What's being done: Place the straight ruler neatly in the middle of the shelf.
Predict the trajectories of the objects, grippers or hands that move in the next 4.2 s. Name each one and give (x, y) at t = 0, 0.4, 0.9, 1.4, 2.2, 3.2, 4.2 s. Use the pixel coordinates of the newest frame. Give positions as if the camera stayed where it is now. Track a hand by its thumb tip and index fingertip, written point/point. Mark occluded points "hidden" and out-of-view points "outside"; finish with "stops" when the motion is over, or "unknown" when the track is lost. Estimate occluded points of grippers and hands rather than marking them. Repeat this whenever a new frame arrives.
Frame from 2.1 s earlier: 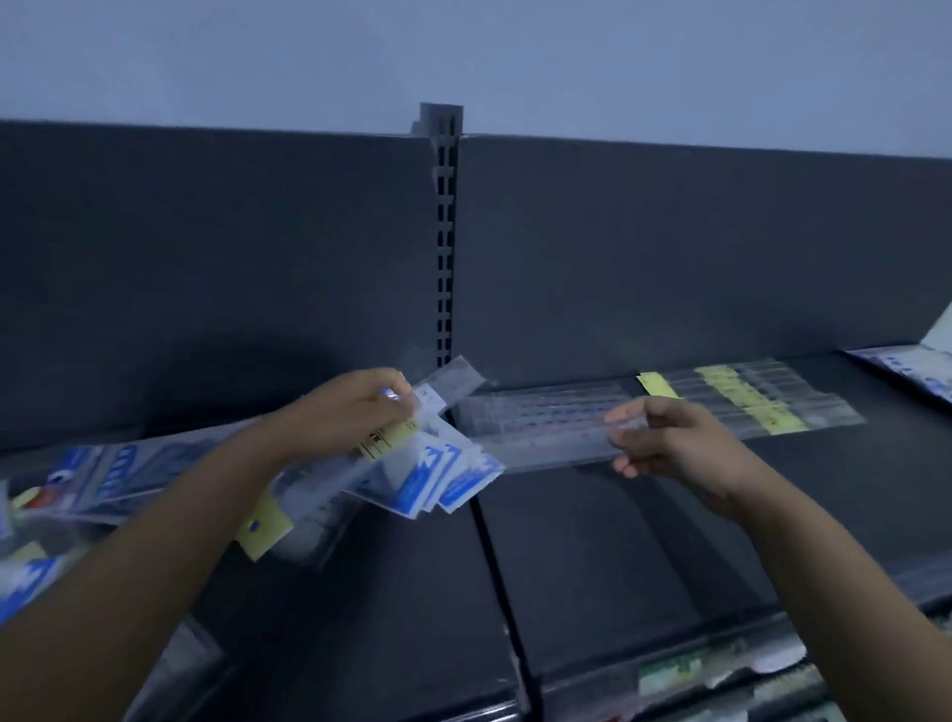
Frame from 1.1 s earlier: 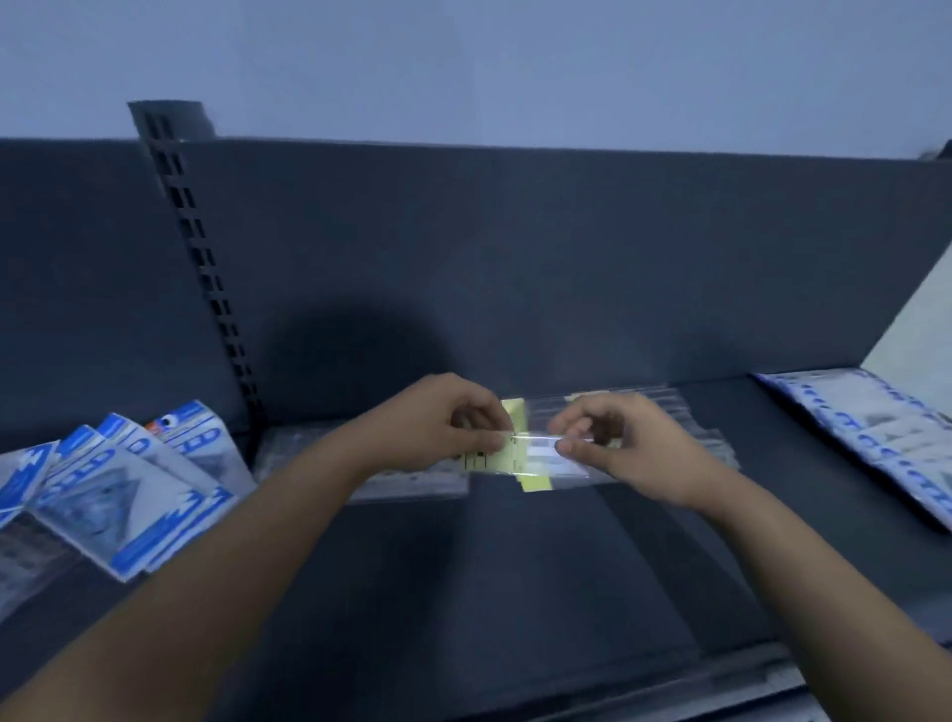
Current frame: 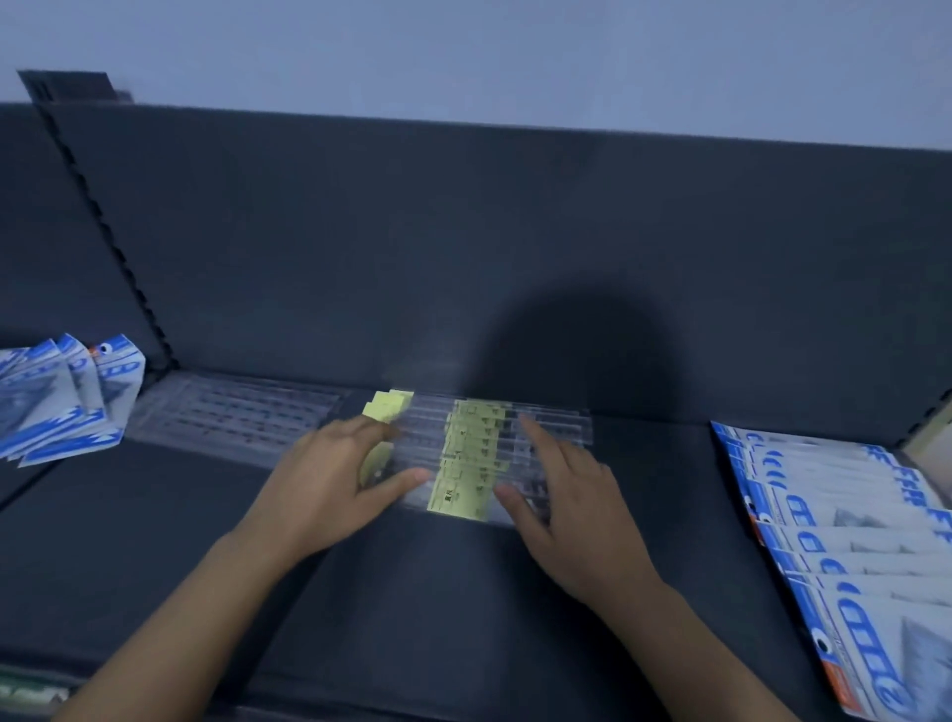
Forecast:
clear straight ruler with yellow label: hidden hidden hidden hidden outside outside (110, 401)
straight ruler in plain clear sleeve: hidden hidden hidden hidden outside outside (126, 476)
left hand: (431, 470)/(400, 439) (87, 489)/(97, 407) outside outside outside outside (85, 387)/(102, 381)
right hand: (499, 480)/(518, 409) (180, 487)/(252, 374) outside outside outside outside (162, 488)/(152, 468)

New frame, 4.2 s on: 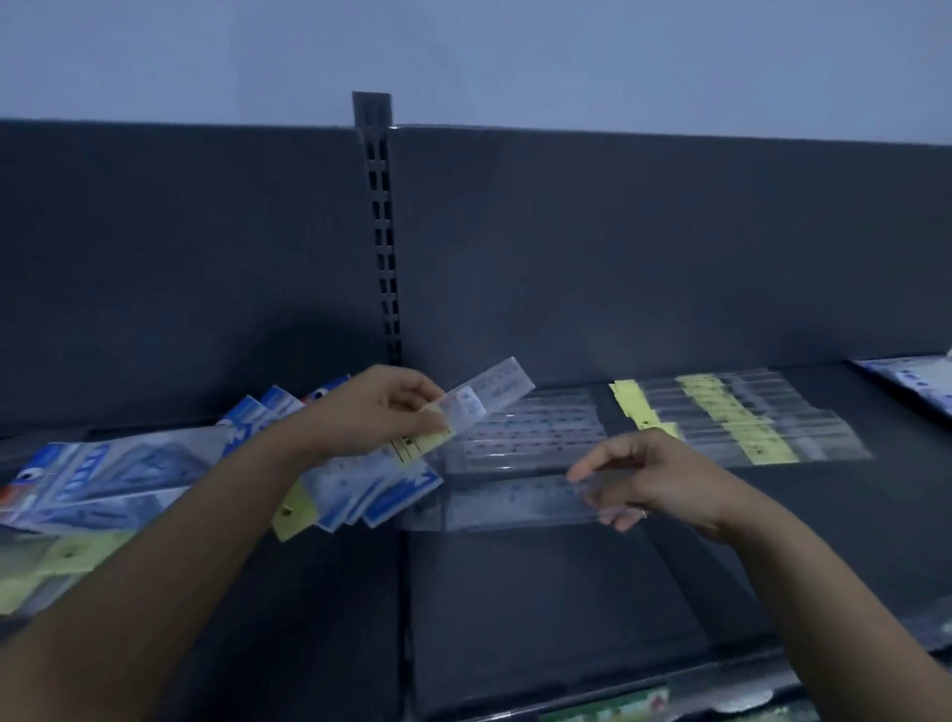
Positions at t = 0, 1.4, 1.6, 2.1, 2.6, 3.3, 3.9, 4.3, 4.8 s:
clear straight ruler with yellow label: (414, 441) (763, 451) (769, 461) (788, 459) stops
straight ruler in plain clear sleeve: (513, 502) (870, 496) (870, 496) (727, 462) (537, 467) stops
clear straight ruler with yellow label: hidden hidden hidden hidden (85, 561) (85, 561) (85, 561) (48, 594) (19, 568)
blue and white triangle ruler pack: (320, 469) (320, 469) (320, 469) (320, 469) (320, 469) (320, 469) (320, 469) (237, 498) (250, 486)
left hand: (447, 424)/(451, 414) (785, 445)/(787, 431) (789, 439)/(784, 425) (683, 476)/(674, 461) (494, 474)/(490, 445) (365, 480)/(373, 440) (116, 505)/(146, 442) (40, 608)/(87, 530) (13, 567)/outside
right hand: (588, 498)/(569, 481) (922, 478)/(925, 473) (916, 473)/(915, 469) (761, 449)/(772, 450) (591, 449)/(585, 446) (363, 473)/(352, 453) (187, 522)/(259, 520) (249, 494)/(255, 505) (232, 509)/(258, 496)

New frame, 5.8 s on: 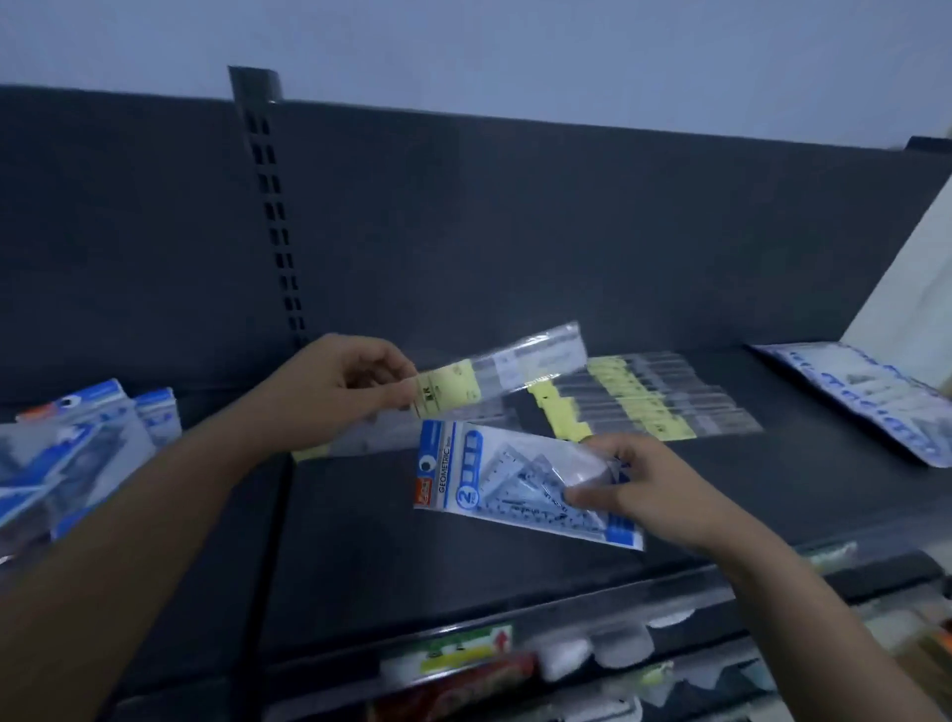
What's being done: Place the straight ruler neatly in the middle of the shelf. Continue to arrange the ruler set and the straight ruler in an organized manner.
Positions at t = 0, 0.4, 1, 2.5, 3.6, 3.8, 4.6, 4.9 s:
clear straight ruler with yellow label: (446, 389) (661, 407) (672, 430) stops
blue and white triangle ruler pack: (528, 484) (704, 503) (727, 493) (907, 448) hidden hidden hidden hidden
left hand: (416, 391)/(422, 390) (650, 402)/(647, 401) (671, 416)/(661, 403) outside/(893, 386) (212, 683)/(64, 618) outside outside outside
right hand: (561, 495)/(564, 491) (783, 512)/(760, 489) (800, 492)/(771, 467) outside/(910, 388) (316, 588)/(291, 471) (123, 598)/(120, 485) outside outside

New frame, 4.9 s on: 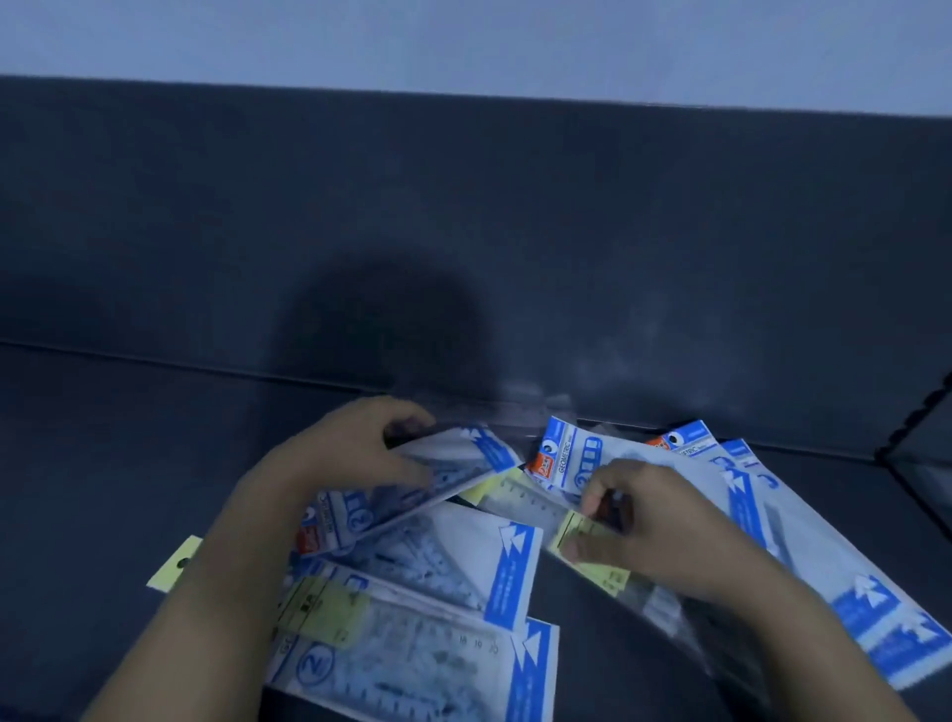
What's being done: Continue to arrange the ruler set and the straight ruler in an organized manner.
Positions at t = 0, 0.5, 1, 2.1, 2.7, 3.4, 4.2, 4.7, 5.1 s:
blue and white triangle ruler pack: (405, 484) (400, 521) (422, 451) outside outside outside outside outside outside
clear straight ruler with yellow label: (595, 554) (611, 500) (598, 516) outside outside outside stops
left hand: (443, 483)/(439, 428) (428, 518)/(391, 484) (424, 435)/(432, 422) outside outside outside outside outside outside
right hand: (556, 554)/(589, 524) (620, 498)/(608, 491) (606, 512)/(607, 516) outside outside outside outside outside outside

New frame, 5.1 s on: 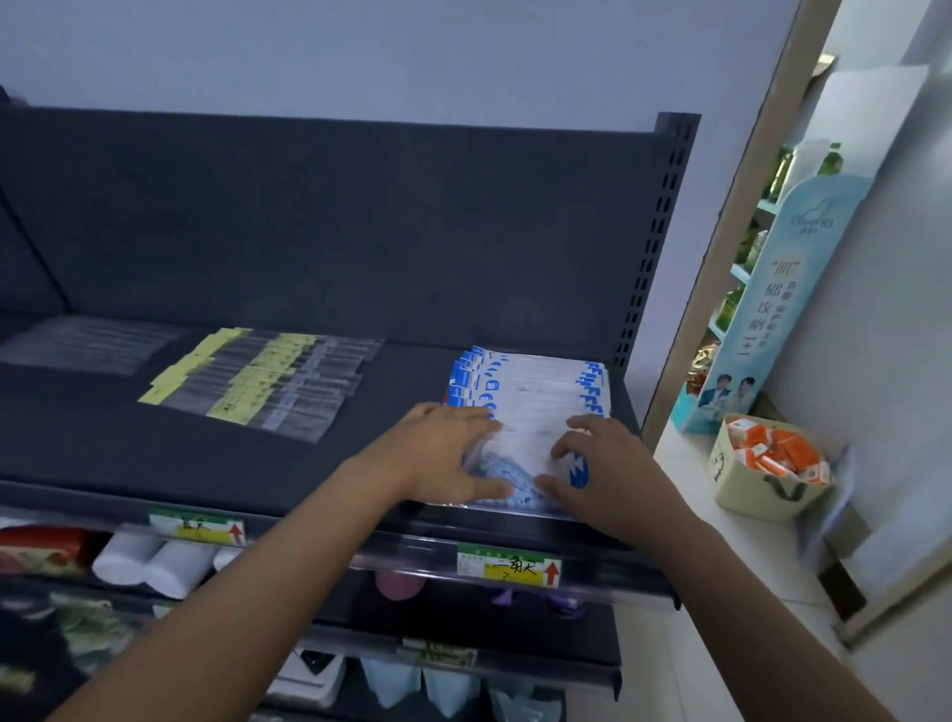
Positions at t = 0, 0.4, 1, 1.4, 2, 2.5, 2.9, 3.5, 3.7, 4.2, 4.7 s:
blue and white triangle ruler pack: (503, 476) (523, 483) stops
left hand: (509, 486)/(504, 415) (327, 448)/(302, 386) outside outside outside outside outside outside outside outside outside
right hand: (533, 478)/(545, 453) (403, 446)/(416, 404) outside outside outside outside outside outside outside outside outside

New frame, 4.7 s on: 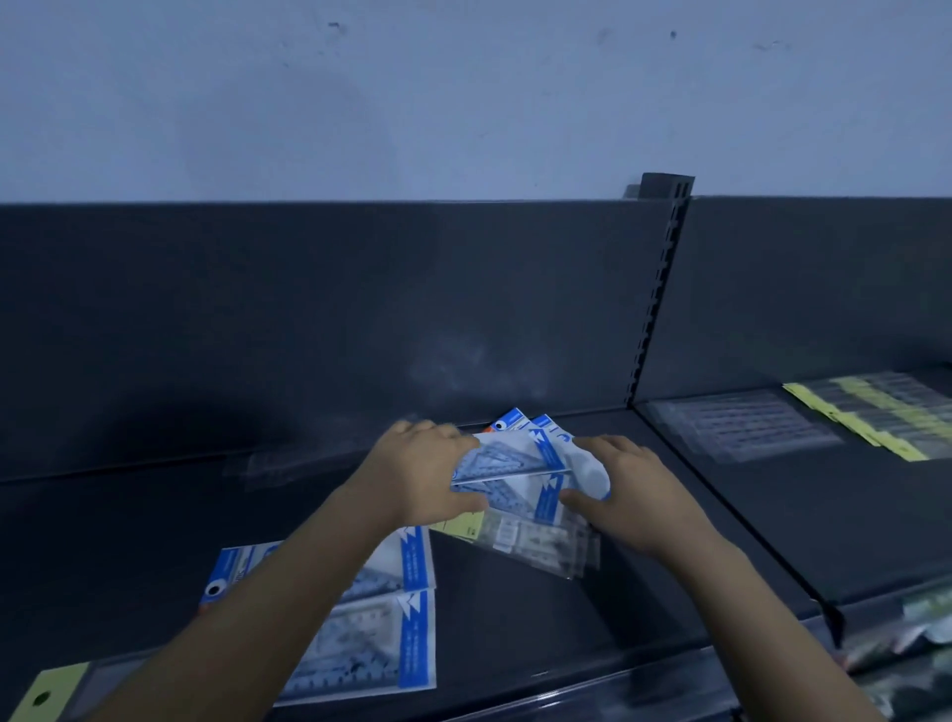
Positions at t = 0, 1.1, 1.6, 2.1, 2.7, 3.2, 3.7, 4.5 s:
clear straight ruler with yellow label: (464, 521) (394, 413) (335, 444) (357, 458) (737, 449) outside outside outside
blue and white triangle ruler pack: (513, 459) (474, 459) (486, 459) (492, 481) (866, 539) outside outside outside
left hand: (492, 498)/(484, 439) (422, 408)/(427, 420) (364, 437)/(371, 448) (374, 431)/(391, 437) (720, 448)/(723, 437) (938, 429)/outside outside outside
right hand: (560, 489)/(568, 430) (504, 462)/(542, 441) (517, 468)/(537, 456) (522, 510)/(523, 484) (922, 576)/(915, 500) outside outside outside

